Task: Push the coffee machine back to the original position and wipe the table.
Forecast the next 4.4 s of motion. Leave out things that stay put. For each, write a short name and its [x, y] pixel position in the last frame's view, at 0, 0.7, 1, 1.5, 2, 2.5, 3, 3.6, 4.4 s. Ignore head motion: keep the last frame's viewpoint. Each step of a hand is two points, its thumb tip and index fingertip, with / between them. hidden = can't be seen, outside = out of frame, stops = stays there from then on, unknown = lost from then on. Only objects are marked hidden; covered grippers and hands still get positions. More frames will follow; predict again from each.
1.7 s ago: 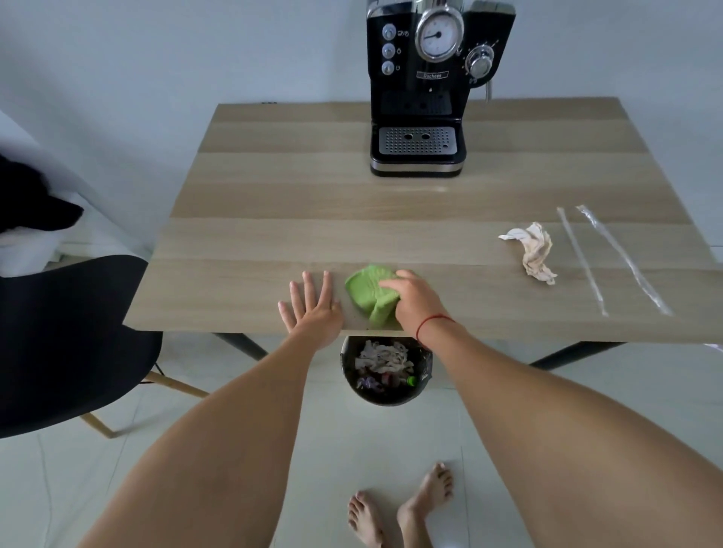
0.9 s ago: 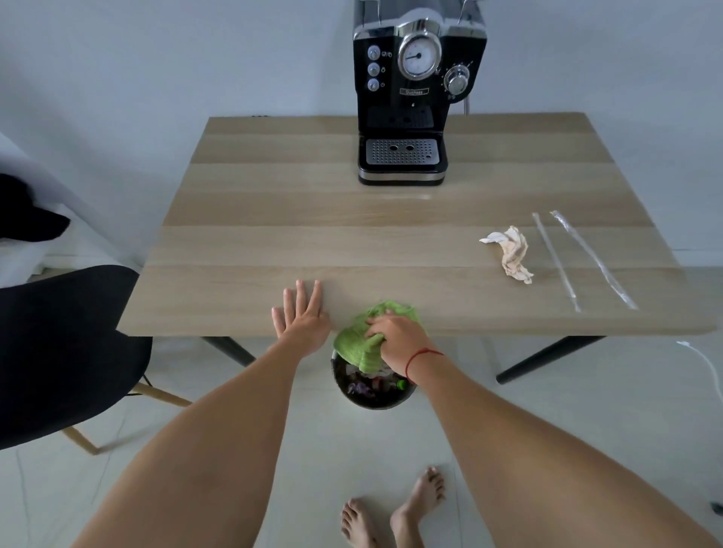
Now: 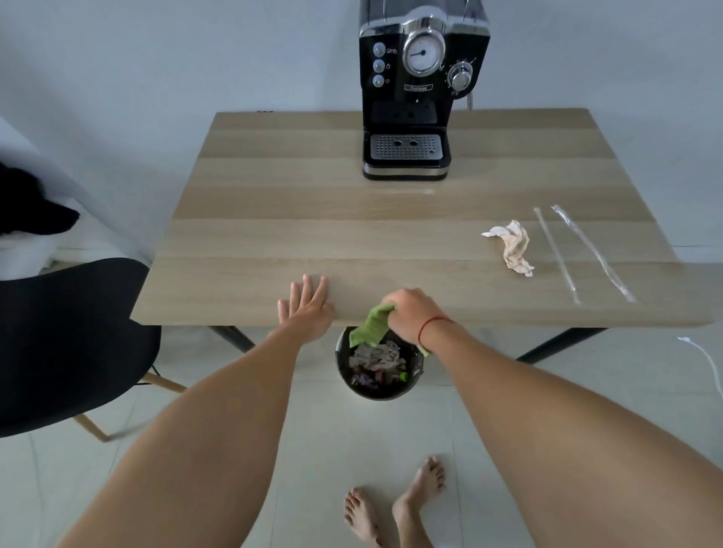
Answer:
green cloth: [373, 325] [375, 336] [387, 278] [376, 319] [308, 264] [326, 302] [400, 251] [380, 291] [387, 257]
left hand: [326, 300]/[323, 276] [326, 307]/[324, 279] [327, 308]/[323, 280] [314, 298]/[303, 274] [269, 294]/[252, 272] [275, 297]/[256, 277] [332, 291]/[318, 263] [336, 287]/[323, 261] [342, 263]/[327, 242]
right hand: [399, 312]/[380, 318] [403, 328]/[388, 342] [421, 287]/[400, 269] [399, 304]/[377, 296] [324, 279]/[297, 261] [347, 303]/[336, 315] [423, 258]/[407, 248] [405, 286]/[389, 278] [399, 242]/[399, 249]

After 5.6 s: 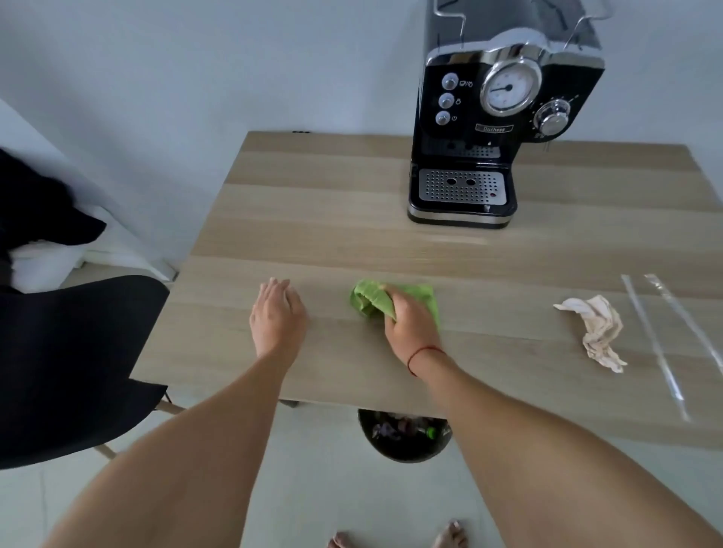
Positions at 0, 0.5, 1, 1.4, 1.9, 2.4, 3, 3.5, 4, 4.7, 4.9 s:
green cloth: [386, 299] [405, 245] [354, 312] [402, 299] [393, 392] [389, 333] [454, 299] [312, 314] [295, 327] [393, 383] [394, 377]
left hand: [287, 290]/[286, 282] [302, 288]/[292, 266] [304, 310]/[296, 284] [316, 326]/[306, 297] [337, 367]/[329, 332] [314, 368]/[300, 334] [283, 345]/[271, 313] [250, 347]/[239, 318] [230, 350]/[227, 323] [332, 365]/[325, 326] [336, 339]/[332, 340]
right hand: [393, 308]/[384, 284] [393, 258]/[392, 242] [337, 312]/[343, 325] [392, 297]/[402, 290] [393, 378]/[409, 417] [358, 355]/[359, 334] [470, 312]/[474, 302] [338, 307]/[337, 300] [277, 363]/[262, 344] [409, 385]/[403, 402] [417, 363]/[413, 379]

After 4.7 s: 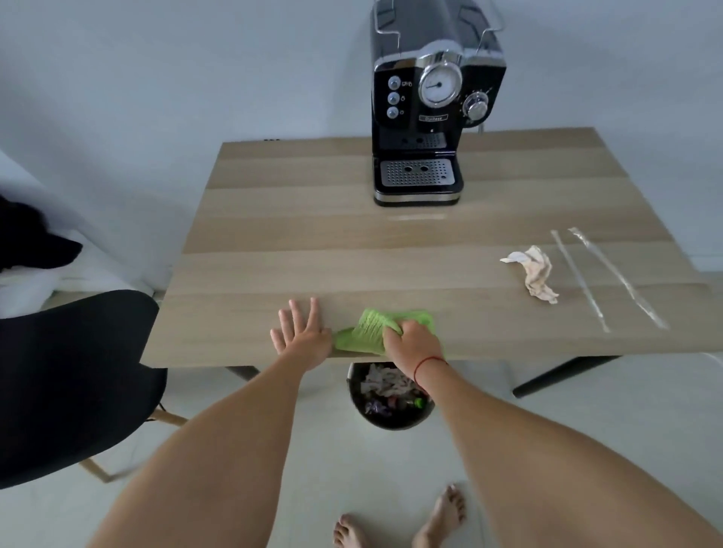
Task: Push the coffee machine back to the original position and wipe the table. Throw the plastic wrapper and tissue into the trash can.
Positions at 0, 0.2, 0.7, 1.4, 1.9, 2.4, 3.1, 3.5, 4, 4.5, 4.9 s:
green cloth: [376, 331] [377, 327] [384, 302] [399, 295] [397, 302] stops
clear plastic straw wrapper: [580, 280] [580, 280] [580, 280] [580, 280] [580, 280] [580, 280] [634, 283] [535, 418] [390, 402] hidden hidden
clear plastic straw wrapper: [619, 277] [619, 277] [619, 277] [619, 277] [619, 277] [617, 259] [612, 288] [535, 385] [427, 406] hidden hidden
left hand: [324, 329]/[313, 298] [324, 302]/[321, 308] [375, 290]/[357, 293] [395, 314]/[389, 283] [484, 264]/[469, 243] [583, 248]/[576, 245] [575, 303]/[582, 304] [506, 409]/[498, 406] [387, 418]/[380, 415] [390, 391]/[387, 397] [457, 357]/[449, 364]
right hand: [390, 329]/[386, 344] [393, 308]/[392, 320] [406, 285]/[405, 280] [424, 319]/[407, 281] [514, 265]/[508, 246] [633, 268]/[619, 256] [628, 294]/[625, 297] [532, 401]/[545, 413] [434, 416]/[438, 414] [420, 384]/[425, 396] [479, 367]/[477, 367]

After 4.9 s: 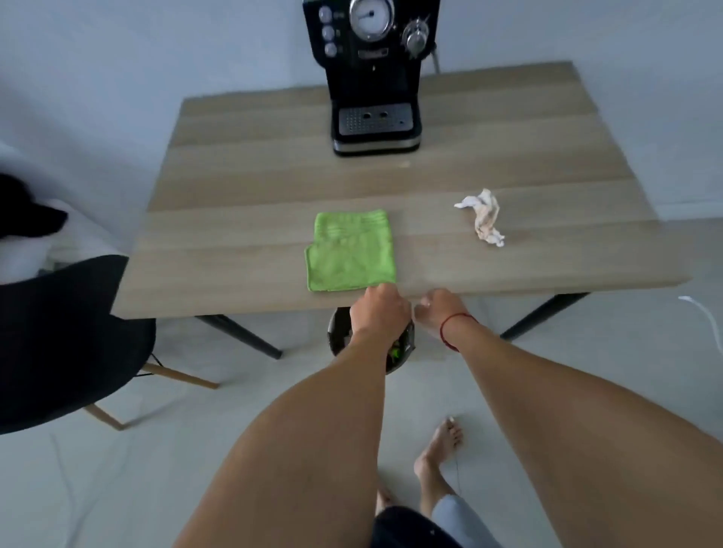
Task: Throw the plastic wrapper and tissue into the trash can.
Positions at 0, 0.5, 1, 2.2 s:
crumpled tissue: [485, 215] [484, 211] [434, 233] [359, 320]
left hand: [397, 296]/[392, 304] [436, 245]/[428, 224] [421, 239]/[432, 221] [362, 319]/[354, 323]
right hand: [420, 306]/[422, 307] [493, 228]/[493, 228] [438, 239]/[435, 247] [403, 254]/[406, 231]

